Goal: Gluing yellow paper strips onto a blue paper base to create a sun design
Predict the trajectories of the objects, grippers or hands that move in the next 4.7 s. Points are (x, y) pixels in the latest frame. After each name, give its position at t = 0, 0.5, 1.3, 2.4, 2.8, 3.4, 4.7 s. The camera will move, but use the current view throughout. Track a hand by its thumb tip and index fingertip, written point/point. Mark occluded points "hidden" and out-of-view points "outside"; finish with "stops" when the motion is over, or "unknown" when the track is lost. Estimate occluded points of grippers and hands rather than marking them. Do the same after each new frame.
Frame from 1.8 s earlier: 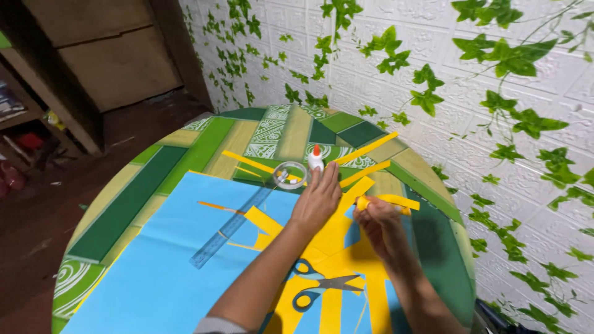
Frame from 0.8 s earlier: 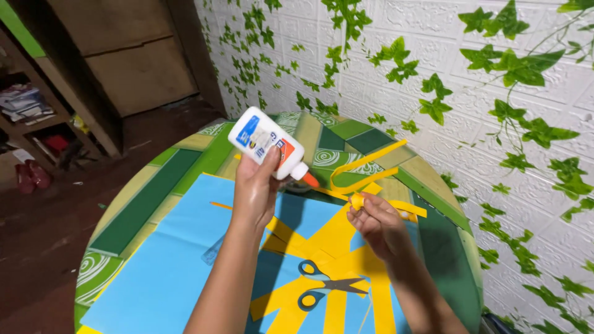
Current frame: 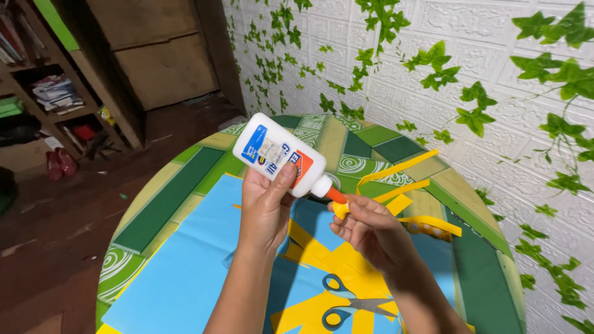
white glue bottle with orange tip: (283, 158) (279, 158) (281, 166) (285, 167) (285, 167) (279, 159) (252, 154)
left hand: (290, 165)/(284, 149) (288, 170)/(277, 153) (296, 181)/(296, 157) (303, 180)/(301, 160) (303, 182)/(301, 161) (288, 172)/(274, 154) (266, 161)/(173, 137)
right hand: (352, 202)/(344, 197) (352, 207)/(341, 195) (355, 211)/(351, 203) (353, 208)/(347, 197) (352, 209)/(346, 199) (351, 214)/(345, 201) (350, 216)/(344, 200)

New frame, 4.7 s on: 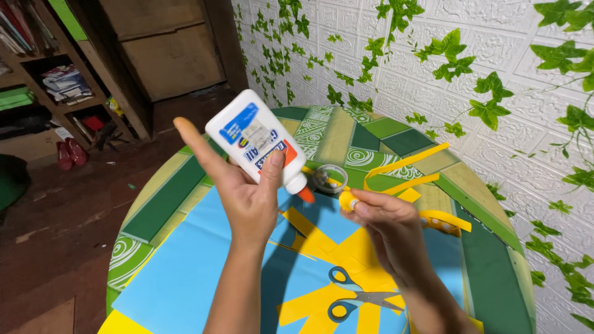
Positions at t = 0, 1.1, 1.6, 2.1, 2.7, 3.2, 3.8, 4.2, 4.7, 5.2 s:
white glue bottle with orange tip: (260, 144) (331, 186) (327, 185) (329, 164) (343, 175) (345, 174) (348, 174) (350, 173) (353, 171) (345, 174)
small rolled yellow paper flower: (348, 201) (359, 195) (358, 197) (365, 206) (363, 211) (362, 207) (361, 207) (366, 199) (373, 193) (363, 207)
left hand: (274, 150)/(181, 126) (346, 198)/(349, 192) (341, 191)/(346, 191) (347, 192)/(348, 186) (353, 205)/(357, 200) (355, 203)/(355, 201) (359, 203)/(356, 202) (356, 205)/(358, 199) (365, 204)/(370, 186) (354, 207)/(356, 203)
right hand: (359, 209)/(353, 192) (359, 203)/(354, 200) (360, 208)/(356, 202) (378, 208)/(366, 197) (376, 210)/(369, 198) (372, 206)/(369, 198) (369, 202)/(365, 196) (375, 195)/(370, 190) (380, 188)/(376, 185) (372, 201)/(366, 195)

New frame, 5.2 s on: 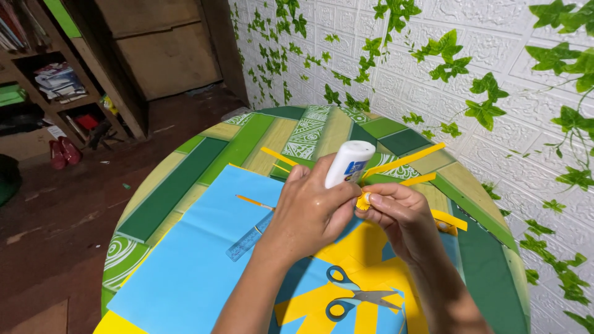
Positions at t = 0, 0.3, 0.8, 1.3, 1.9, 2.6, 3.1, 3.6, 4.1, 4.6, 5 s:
right hand: (372, 196)/(366, 190) (371, 197)/(365, 192) (363, 208)/(365, 191) (362, 204)/(365, 183) (362, 208)/(367, 183) (363, 206)/(365, 185) (367, 206)/(364, 184) (365, 209)/(362, 195) (365, 211)/(361, 200) (369, 208)/(366, 197) (370, 205)/(369, 191)

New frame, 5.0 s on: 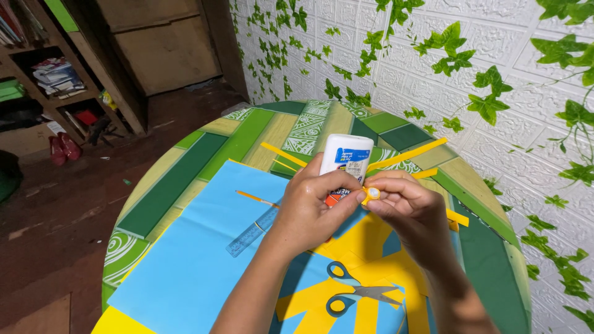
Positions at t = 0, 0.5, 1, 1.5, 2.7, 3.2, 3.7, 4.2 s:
white glue bottle with orange tip: (342, 174) (339, 178) (336, 181) (296, 144) (316, 154) (336, 146) (342, 153) (358, 157)
small rolled yellow paper flower: (370, 195) (370, 190) (369, 192) (362, 201) (365, 197) (402, 181) (418, 176) (414, 178)
left hand: (360, 195)/(363, 191) (360, 189)/(360, 188) (353, 197)/(360, 185) (312, 155)/(309, 139) (340, 172)/(350, 163) (317, 165)/(330, 132) (344, 170)/(348, 168) (356, 175)/(355, 175)
right hand: (372, 202)/(370, 188) (369, 199)/(371, 180) (369, 198)/(372, 183) (362, 205)/(363, 191) (365, 203)/(367, 189) (403, 186)/(404, 171) (416, 180)/(419, 166) (410, 183)/(412, 169)

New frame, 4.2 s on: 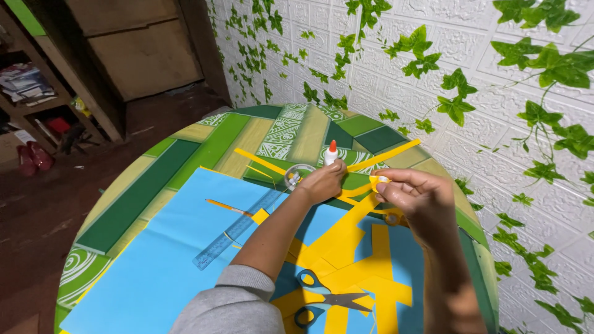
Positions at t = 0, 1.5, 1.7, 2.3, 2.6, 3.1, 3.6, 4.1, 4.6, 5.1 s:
small rolled yellow paper flower: (379, 183) (346, 193) (341, 196) (337, 196) (335, 196) (331, 198) (327, 196) stops
left hand: (330, 179)/(330, 179) (334, 210)/(332, 183) (330, 202)/(329, 188) (330, 209)/(330, 185) (334, 210)/(329, 188) (332, 207)/(328, 189) (327, 206)/(326, 186) (327, 204)/(324, 190) stops
right hand: (375, 188)/(377, 173) (341, 205)/(356, 190) (337, 209)/(352, 193) (344, 206)/(350, 193) (345, 206)/(347, 199) (343, 211)/(342, 201) (340, 211)/(335, 196) (341, 207)/(332, 192) (346, 209)/(334, 193) (348, 214)/(329, 198)

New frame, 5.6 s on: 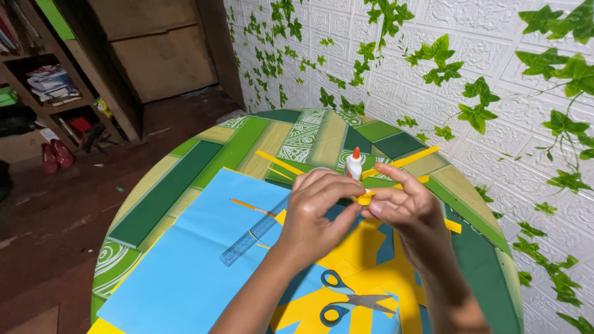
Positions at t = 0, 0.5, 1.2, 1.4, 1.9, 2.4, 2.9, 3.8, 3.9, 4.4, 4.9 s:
small rolled yellow paper flower: (365, 197) (362, 196) (327, 270) (325, 279) (343, 253) (342, 252) (341, 252) (329, 259) stops
left hand: (360, 202)/(363, 193) (340, 190)/(343, 174) (313, 243)/(310, 227) (328, 254)/(324, 247) (306, 232)/(301, 257) (311, 243)/(313, 263) (317, 250)/(306, 269) (329, 269)/(324, 250) (330, 269)/(323, 248) (327, 268)/(323, 246) (326, 267)/(320, 243)
right hand: (373, 207)/(377, 168) (358, 207)/(379, 161) (328, 280)/(319, 238) (328, 290)/(316, 252) (345, 265)/(341, 239) (345, 264)/(347, 243) (347, 257)/(348, 244) (338, 262)/(333, 253) (338, 262)/(330, 255) stops

